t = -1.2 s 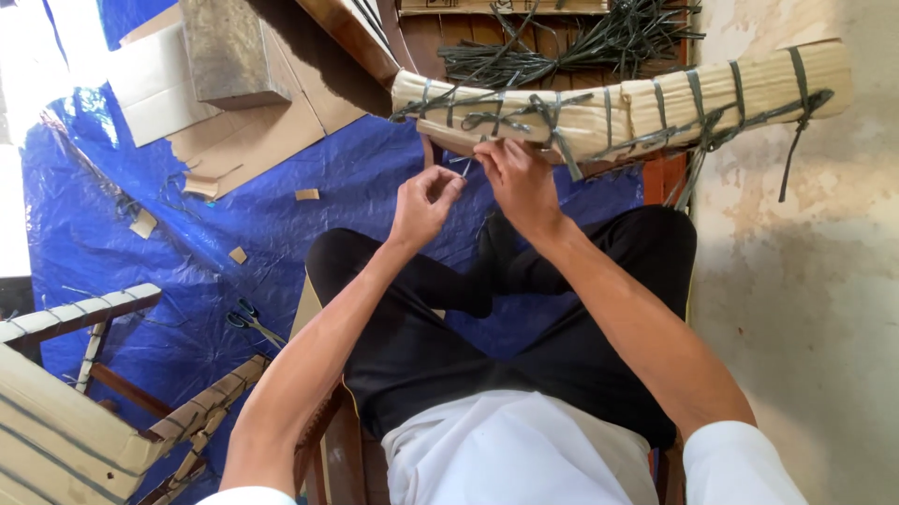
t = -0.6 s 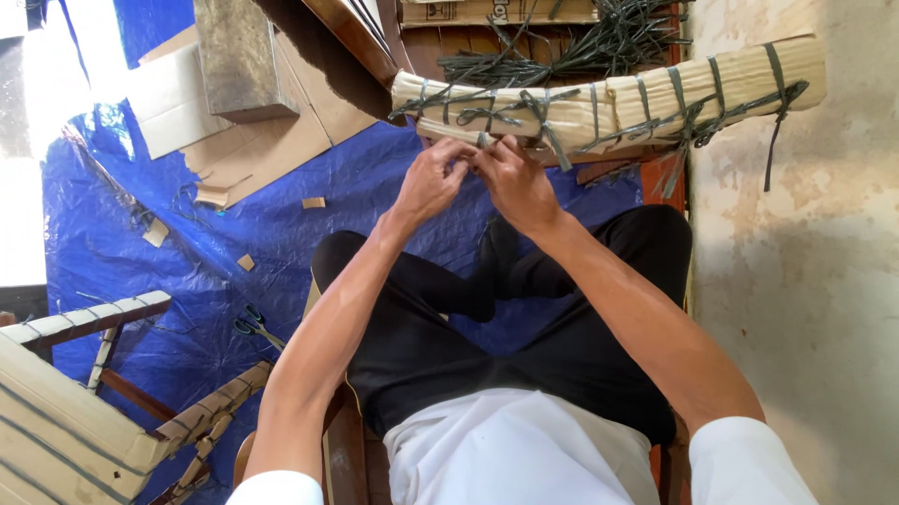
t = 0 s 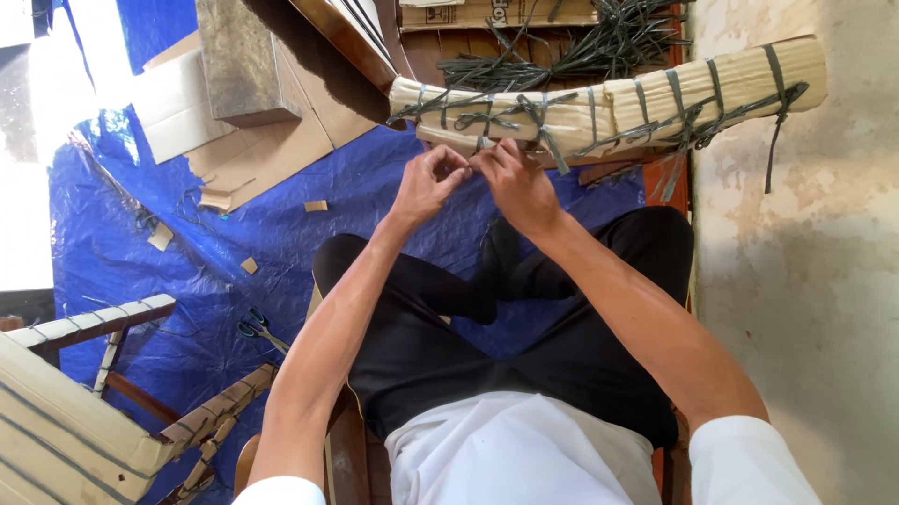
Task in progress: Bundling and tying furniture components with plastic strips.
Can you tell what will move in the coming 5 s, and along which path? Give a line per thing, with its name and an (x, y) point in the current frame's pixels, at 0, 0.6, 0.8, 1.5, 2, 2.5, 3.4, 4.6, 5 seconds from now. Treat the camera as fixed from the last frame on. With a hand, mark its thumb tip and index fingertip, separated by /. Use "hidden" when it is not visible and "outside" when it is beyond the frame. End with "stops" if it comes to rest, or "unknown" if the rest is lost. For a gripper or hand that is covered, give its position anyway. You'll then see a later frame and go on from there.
left hand: (466, 170)/(462, 169) (463, 174)/(464, 162) (465, 187)/(467, 176) (476, 172)/(472, 170) (472, 158)/(481, 162) (431, 153)/(443, 155) (460, 167)/(462, 172) (460, 172)/(468, 160) (474, 165)/(470, 170)
right hand: (490, 170)/(480, 160) (476, 162)/(477, 158) (476, 171)/(479, 169) (503, 172)/(497, 157) (490, 172)/(484, 158) (498, 153)/(504, 151) (477, 153)/(488, 150) (484, 168)/(489, 168) (503, 169)/(496, 152)

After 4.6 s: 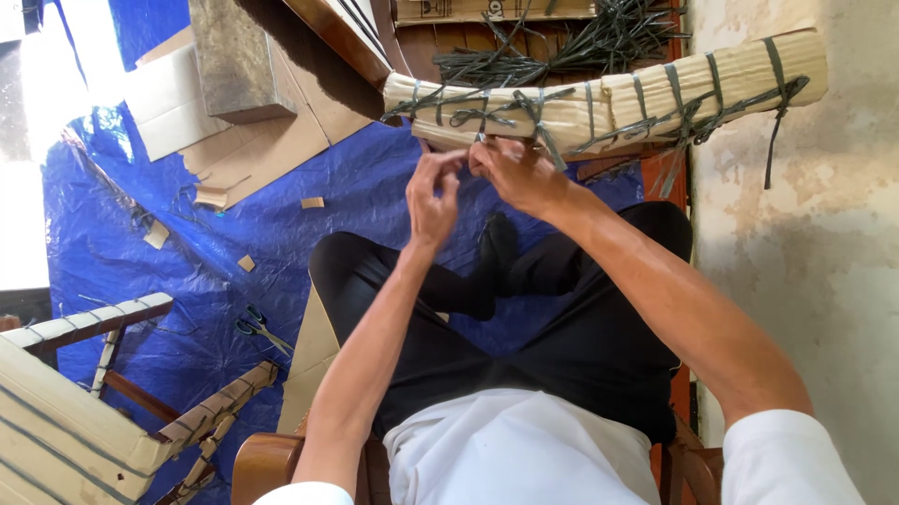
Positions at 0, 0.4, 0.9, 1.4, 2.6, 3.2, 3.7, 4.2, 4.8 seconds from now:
left hand: (453, 168)/(460, 156) (468, 161)/(464, 166) (454, 158)/(461, 156) (445, 154)/(446, 150) (470, 156)/(474, 141) (465, 164)/(473, 151) (465, 158)/(469, 152) (466, 155)/(467, 147) (465, 164)/(467, 153)
right hand: (477, 164)/(482, 163) (497, 164)/(489, 147) (484, 156)/(487, 151) (493, 151)/(501, 148) (475, 167)/(481, 164) (484, 160)/(489, 160) (482, 155)/(485, 159) (473, 156)/(472, 150) (473, 160)/(464, 165)

